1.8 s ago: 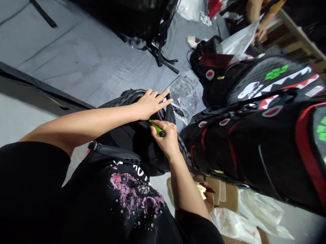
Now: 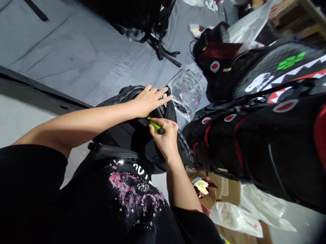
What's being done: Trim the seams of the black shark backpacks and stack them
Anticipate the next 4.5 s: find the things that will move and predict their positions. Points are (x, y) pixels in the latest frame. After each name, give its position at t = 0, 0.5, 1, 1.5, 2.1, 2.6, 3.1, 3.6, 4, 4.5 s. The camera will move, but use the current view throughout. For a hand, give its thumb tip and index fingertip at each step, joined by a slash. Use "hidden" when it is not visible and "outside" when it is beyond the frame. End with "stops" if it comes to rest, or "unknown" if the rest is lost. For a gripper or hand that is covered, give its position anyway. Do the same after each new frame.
green seam trimming tool: (155, 126) (155, 125) (155, 125) (144, 131) (141, 129) (140, 126) (137, 122) (135, 120) (140, 122) (135, 121)
black shark backpack: (140, 132) (140, 132) (141, 134) (144, 141) (147, 143) (145, 141) (140, 137) (139, 134) (140, 136) (138, 133)
left hand: (150, 111)/(172, 97) (150, 110)/(171, 97) (146, 111)/(173, 96) (127, 119)/(154, 87) (121, 110)/(146, 86) (120, 108)/(142, 82) (123, 106)/(142, 83) stops
right hand: (151, 126)/(150, 122) (152, 127)/(150, 122) (150, 125)/(147, 120) (140, 130)/(137, 126) (137, 129)/(135, 125) (135, 125)/(133, 120) (133, 122)/(132, 118) (130, 120)/(128, 116) (135, 122)/(136, 118) (132, 122)/(130, 117)

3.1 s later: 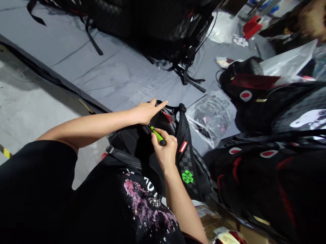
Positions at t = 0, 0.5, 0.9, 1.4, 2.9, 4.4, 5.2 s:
green seam trimming tool: (158, 136) (156, 134) (160, 137) (156, 135) (158, 136) (202, 138) (206, 137)
right hand: (154, 135)/(153, 131) (152, 133)/(151, 129) (156, 135)/(157, 132) (153, 135)/(152, 131) (154, 134)/(154, 130) (203, 139)/(201, 131) (208, 132)/(203, 130)

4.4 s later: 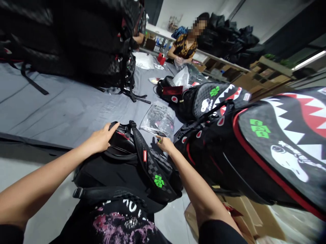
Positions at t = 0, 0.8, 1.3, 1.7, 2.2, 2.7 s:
green seam trimming tool: (160, 141) (158, 141) (155, 141) (123, 150) (115, 148) (153, 149)
black shark backpack: (130, 166) (131, 167) (130, 172) (123, 177) (121, 175) (126, 168)
small dark tag: hidden (156, 129) (139, 139) hidden hidden hidden
left hand: (108, 143)/(119, 124) (108, 143)/(118, 124) (109, 147)/(119, 123) (105, 157)/(100, 133) (104, 157)/(100, 135) (106, 155)/(97, 136)
right hand: (160, 141)/(157, 135) (162, 134)/(159, 134) (144, 140)/(143, 140) (123, 152)/(120, 152) (115, 150)/(113, 148) (134, 150)/(131, 153)

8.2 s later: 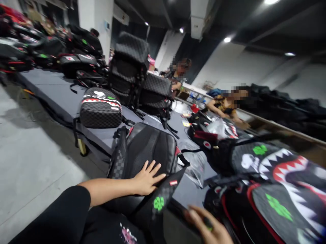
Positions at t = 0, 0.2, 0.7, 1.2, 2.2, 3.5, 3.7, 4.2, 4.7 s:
green seam trimming tool: (205, 221) (196, 190) (182, 184) (179, 182) (172, 169) (168, 166) (167, 166) (171, 154) (196, 165)
black shark backpack: (145, 166) (148, 165) (149, 169) (149, 164) (149, 162) (148, 163) (148, 163) (151, 160) (149, 159)
left hand: (159, 185)/(166, 171) (158, 194)/(169, 183) (178, 174)/(177, 168) (178, 167)/(174, 160) (166, 162)/(171, 163) (164, 161)/(170, 162) (164, 160)/(170, 162) (165, 149)/(169, 144) (174, 163)/(174, 160)
right hand: (200, 208)/(193, 201) (199, 180)/(188, 172) (176, 182)/(184, 177) (175, 181)/(179, 174) (176, 170)/(170, 168) (171, 165)/(170, 166) (170, 164)/(169, 165) (174, 151)/(170, 151) (197, 158)/(192, 159)

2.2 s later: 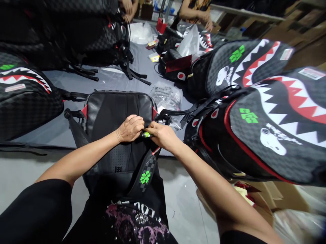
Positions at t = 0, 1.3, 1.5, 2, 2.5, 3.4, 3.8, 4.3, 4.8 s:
green seam trimming tool: (147, 134) (142, 133) (142, 133) (141, 119) (168, 125) (162, 136) (163, 134) (161, 134) (159, 152)
black shark backpack: (120, 141) (119, 142) (119, 143) (119, 140) (118, 139) (119, 138) (121, 139) (120, 139) (117, 150)
left hand: (139, 130)/(144, 128) (136, 130)/(143, 129) (136, 129)/(143, 128) (131, 118)/(132, 110) (146, 129)/(146, 124) (148, 125)/(143, 125) (148, 125)/(143, 125) (147, 125)/(143, 126) (147, 123)/(136, 120)
right hand: (151, 134)/(145, 134) (144, 131)/(144, 131) (143, 130)/(143, 130) (142, 113)/(139, 115) (167, 117)/(162, 117) (154, 131)/(154, 133) (154, 131)/(154, 134) (155, 130)/(154, 134) (149, 149)/(148, 141)

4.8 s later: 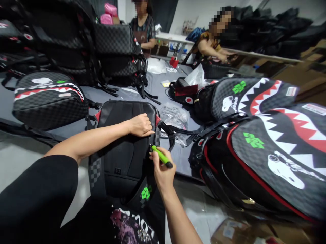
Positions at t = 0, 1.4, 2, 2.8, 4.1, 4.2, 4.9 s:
green seam trimming tool: (161, 157) (144, 161) (144, 152) (143, 151) (142, 151) (139, 150) (139, 149)
black shark backpack: (125, 150) (135, 175) (132, 170) (131, 167) (128, 167) stops
left hand: (154, 132)/(145, 128) (137, 146)/(142, 123) (135, 142)/(141, 124) stops
right hand: (153, 152)/(152, 146) (140, 161)/(140, 151) (141, 151)/(137, 148) (138, 151)/(135, 147) stops

